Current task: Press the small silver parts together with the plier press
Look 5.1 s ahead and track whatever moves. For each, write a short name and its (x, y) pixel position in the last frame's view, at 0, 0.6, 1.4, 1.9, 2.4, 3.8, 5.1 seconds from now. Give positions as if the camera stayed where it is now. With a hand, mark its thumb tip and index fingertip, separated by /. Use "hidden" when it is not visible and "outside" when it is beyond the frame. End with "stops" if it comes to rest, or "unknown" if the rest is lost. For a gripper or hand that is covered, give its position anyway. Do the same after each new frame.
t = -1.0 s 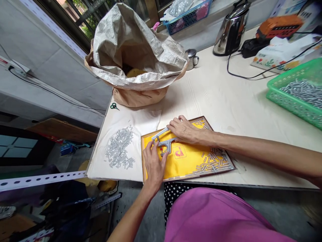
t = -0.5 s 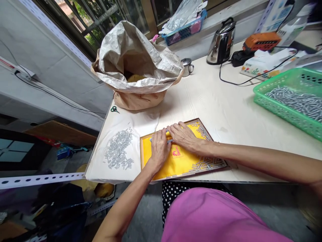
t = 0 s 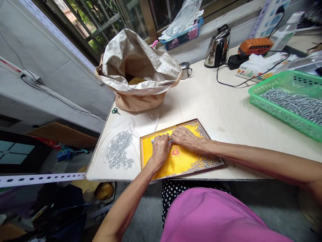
silver plier press: (170, 140) (163, 141) (159, 145) (159, 145) (159, 145) (164, 140) (169, 139)
left hand: (169, 143)/(170, 138) (169, 149)/(172, 148) (126, 144)/(128, 144) (131, 143)/(133, 144) (130, 144)/(134, 145) (162, 148)/(160, 150) (168, 139)/(165, 126)
right hand: (174, 137)/(175, 140) (173, 126)/(174, 127) (170, 147)/(172, 146) (171, 146)/(172, 146) (172, 144)/(171, 145) (176, 138)/(174, 139) (172, 131)/(166, 129)

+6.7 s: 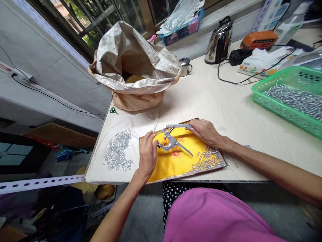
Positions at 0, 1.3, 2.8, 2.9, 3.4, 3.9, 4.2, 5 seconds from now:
silver plier press: (171, 138) (173, 135) (164, 140) stops
small silver pin: hidden hidden hidden hidden (142, 139) (159, 147) stops
right hand: (186, 128)/(189, 129) (188, 127)/(189, 129) (176, 140)/(176, 142) (177, 139)/(176, 142) (177, 140)/(175, 142) (175, 140)/(174, 141) (176, 140)/(174, 141) (172, 141)/(164, 123)

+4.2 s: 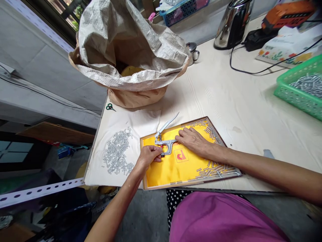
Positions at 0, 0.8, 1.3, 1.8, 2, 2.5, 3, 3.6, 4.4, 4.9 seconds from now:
silver plier press: (168, 142) (167, 141) (168, 141) (172, 139) (173, 138) (173, 141) (170, 146) (168, 142) stops
small silver pin: (162, 151) (162, 150) hidden hidden hidden hidden hidden (174, 168) stops
left hand: (166, 149)/(162, 153) (167, 149)/(162, 153) (169, 148)/(164, 134) (174, 139)/(170, 125) (174, 139)/(172, 131) (175, 143)/(175, 137) (186, 160)/(185, 157) (132, 137)/(131, 139) (160, 147)/(158, 149) (165, 146)/(160, 152)
right hand: (180, 141)/(178, 142) (176, 143)/(166, 123) (175, 140)/(169, 127) (176, 136)/(173, 127) (178, 132)/(176, 133) (175, 140)/(175, 130) (181, 131)/(182, 132) (175, 124)/(175, 125) (180, 140)/(181, 142) (180, 140)/(180, 141)

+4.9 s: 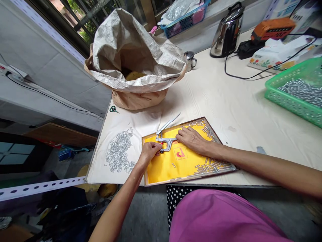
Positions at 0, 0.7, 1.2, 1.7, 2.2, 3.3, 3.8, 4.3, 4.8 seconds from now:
left hand: (165, 145)/(160, 151) (166, 146)/(161, 150) (167, 145)/(162, 133) (169, 139)/(169, 131) (170, 134)/(169, 125) (131, 136)/(134, 136) (155, 153)/(158, 155) (166, 148)/(163, 152) (168, 148)/(164, 152)
right hand: (179, 139)/(179, 140) (175, 141)/(167, 124) (172, 137)/(167, 129) (176, 132)/(173, 133) (173, 139)/(174, 128) (177, 139)/(182, 141) (180, 137)/(181, 139) stops

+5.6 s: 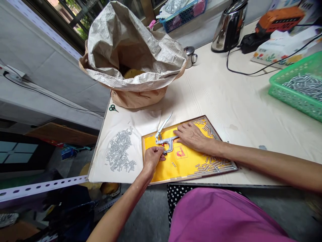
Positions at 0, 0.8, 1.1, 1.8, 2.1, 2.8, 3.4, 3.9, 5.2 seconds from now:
silver plier press: (168, 140) (167, 139) (172, 137) (173, 134) (172, 138) (171, 144) stops
left hand: (166, 146)/(164, 150) (167, 145)/(162, 140) (173, 138)/(168, 124) (174, 137)/(174, 135) (180, 143)/(179, 143) (128, 128)/(130, 129) (147, 133)/(147, 134) (162, 151)/(163, 152) (168, 151)/(166, 154)
right hand: (178, 138)/(176, 135) (176, 135)/(172, 126) (175, 132)/(172, 126) (174, 126)/(174, 121) (175, 121)/(176, 123) (172, 127)/(173, 126) (178, 140)/(180, 138) (179, 142)/(180, 144) (179, 145)/(169, 125)

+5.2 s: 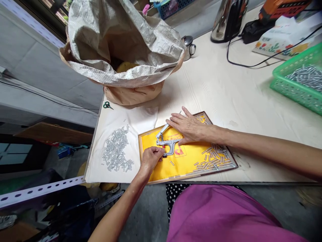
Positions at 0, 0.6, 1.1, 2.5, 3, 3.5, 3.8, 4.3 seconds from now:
silver plier press: (169, 141) (167, 141) (172, 143) (164, 140) (175, 119) (190, 114) (186, 118) (172, 133)
small silver pin: (172, 163) (172, 163) (172, 163) (172, 163) (172, 163) (188, 161) hidden hidden
left hand: (166, 150)/(164, 153) (165, 150)/(163, 153) (171, 145)/(167, 129) (151, 123)/(154, 123) (141, 146)/(136, 140) (128, 139)/(126, 127) (129, 137)/(129, 128) (139, 146)/(138, 139)
right hand: (177, 143)/(166, 123) (175, 139)/(168, 127) (174, 135)/(167, 130) (182, 135)/(184, 138) (196, 123)/(190, 121) (207, 121)/(203, 124) (204, 122)/(199, 124) (190, 133)/(189, 134)

